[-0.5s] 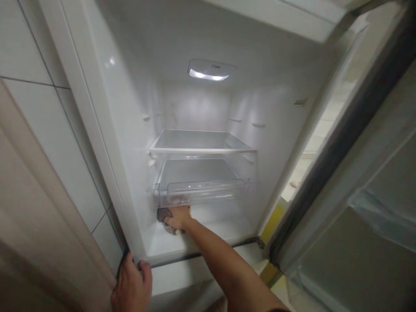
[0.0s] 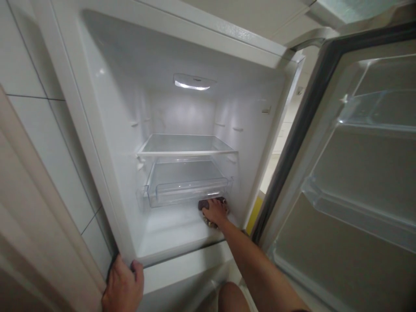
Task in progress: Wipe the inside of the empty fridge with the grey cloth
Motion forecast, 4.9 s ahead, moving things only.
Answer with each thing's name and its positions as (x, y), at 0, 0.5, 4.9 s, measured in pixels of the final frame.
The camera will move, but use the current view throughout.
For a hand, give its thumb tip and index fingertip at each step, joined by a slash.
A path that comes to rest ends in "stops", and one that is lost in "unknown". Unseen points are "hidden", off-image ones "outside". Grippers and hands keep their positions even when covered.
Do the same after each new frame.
grey patterned cloth: (213, 211) (191, 219) (161, 212)
right hand: (203, 208)/(205, 200) (181, 224)/(183, 212) (146, 206)/(149, 204)

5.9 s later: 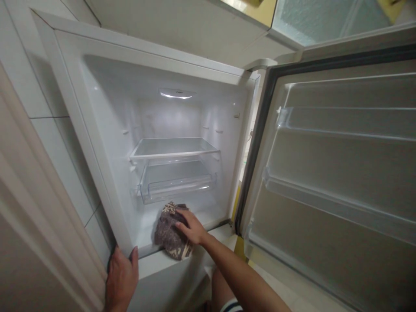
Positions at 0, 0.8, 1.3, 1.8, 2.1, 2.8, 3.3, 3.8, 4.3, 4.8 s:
grey patterned cloth: (173, 231) (176, 217) (176, 231) (179, 220) (180, 220) (186, 238) (188, 242) (190, 239) stops
left hand: (135, 248)/(117, 244) (178, 222)/(176, 215) (171, 215)/(172, 221) (163, 218)/(171, 207) (173, 239)/(185, 232) (189, 273)/(193, 245) (172, 227)/(182, 224) (176, 228)/(191, 220) (174, 232)/(181, 231) (161, 237)/(169, 237)
right hand: (177, 224)/(176, 211) (206, 224)/(207, 211) (208, 222)/(207, 212) (190, 212)/(190, 204) (210, 218)/(205, 217) (216, 228)/(212, 234) (205, 246)/(205, 236) (201, 260)/(189, 254) (201, 261)/(200, 252) (193, 260)/(193, 258)

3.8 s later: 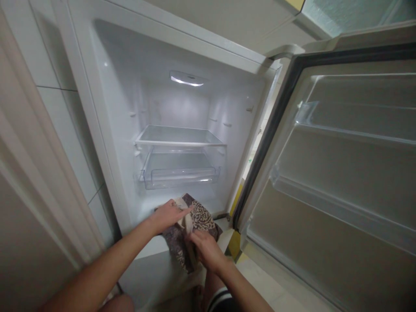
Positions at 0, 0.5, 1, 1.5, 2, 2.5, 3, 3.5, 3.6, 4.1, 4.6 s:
grey patterned cloth: (188, 227) (190, 227) (190, 225) (190, 228) (185, 242) (190, 241) (196, 240) (210, 251) (207, 249) (183, 243) (182, 197)
left hand: (175, 216)/(191, 210) (173, 220)/(180, 219) (161, 222)/(168, 223) (162, 230)/(170, 224) (160, 199)/(158, 203) (155, 206)/(152, 202) (154, 223)/(158, 216) (162, 230)/(154, 238) (164, 224)/(155, 236) (155, 215)/(143, 210) (138, 197)/(143, 188)
right hand: (197, 248)/(186, 241) (197, 249)/(196, 240) (190, 248)/(190, 245) (203, 245)/(201, 243) (235, 212)/(228, 214) (233, 205)/(233, 213) (233, 193)/(241, 206) (234, 199)/(241, 214) (234, 204)/(239, 214) (230, 203)/(230, 206) (231, 188)/(228, 188)

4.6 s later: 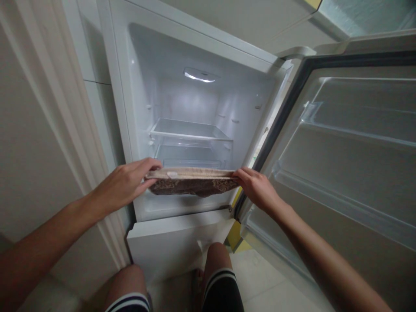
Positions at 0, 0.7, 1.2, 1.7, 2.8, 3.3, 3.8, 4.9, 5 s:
grey patterned cloth: (192, 182) (183, 210) (183, 208) (187, 204) (206, 190) hidden hidden (206, 185) (206, 185)
left hand: (157, 178)/(161, 171) (167, 198)/(165, 193) (166, 198)/(161, 192) unknown
right hand: (236, 179)/(233, 179) (210, 192)/(206, 188) (190, 202)/(190, 196) (191, 193)/(185, 197) (197, 190)/(203, 184) unknown

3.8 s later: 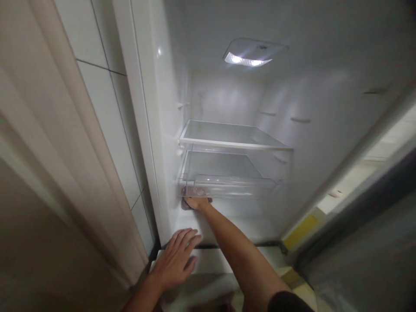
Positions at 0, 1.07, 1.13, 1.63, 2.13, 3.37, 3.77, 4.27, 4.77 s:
grey patterned cloth: hidden (244, 208) (244, 207) (215, 202) (186, 197) (243, 216) (193, 212) (176, 239) (166, 186)
left hand: (191, 254)/(201, 237) (190, 252)/(201, 238) (190, 252)/(202, 238) (194, 253)/(201, 238) (191, 255)/(201, 238) (191, 255)/(197, 242) (192, 263)/(201, 254) unknown

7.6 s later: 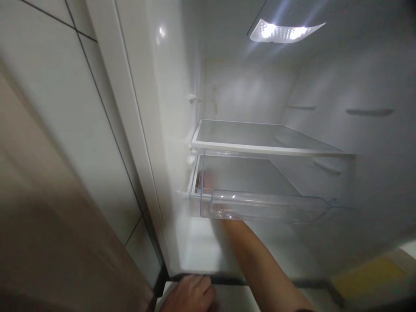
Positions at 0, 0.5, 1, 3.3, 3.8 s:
left hand: (218, 301)/(208, 298) (213, 301)/(209, 302) (211, 303)/(209, 304) (210, 304)/(208, 301) outside/(208, 301)

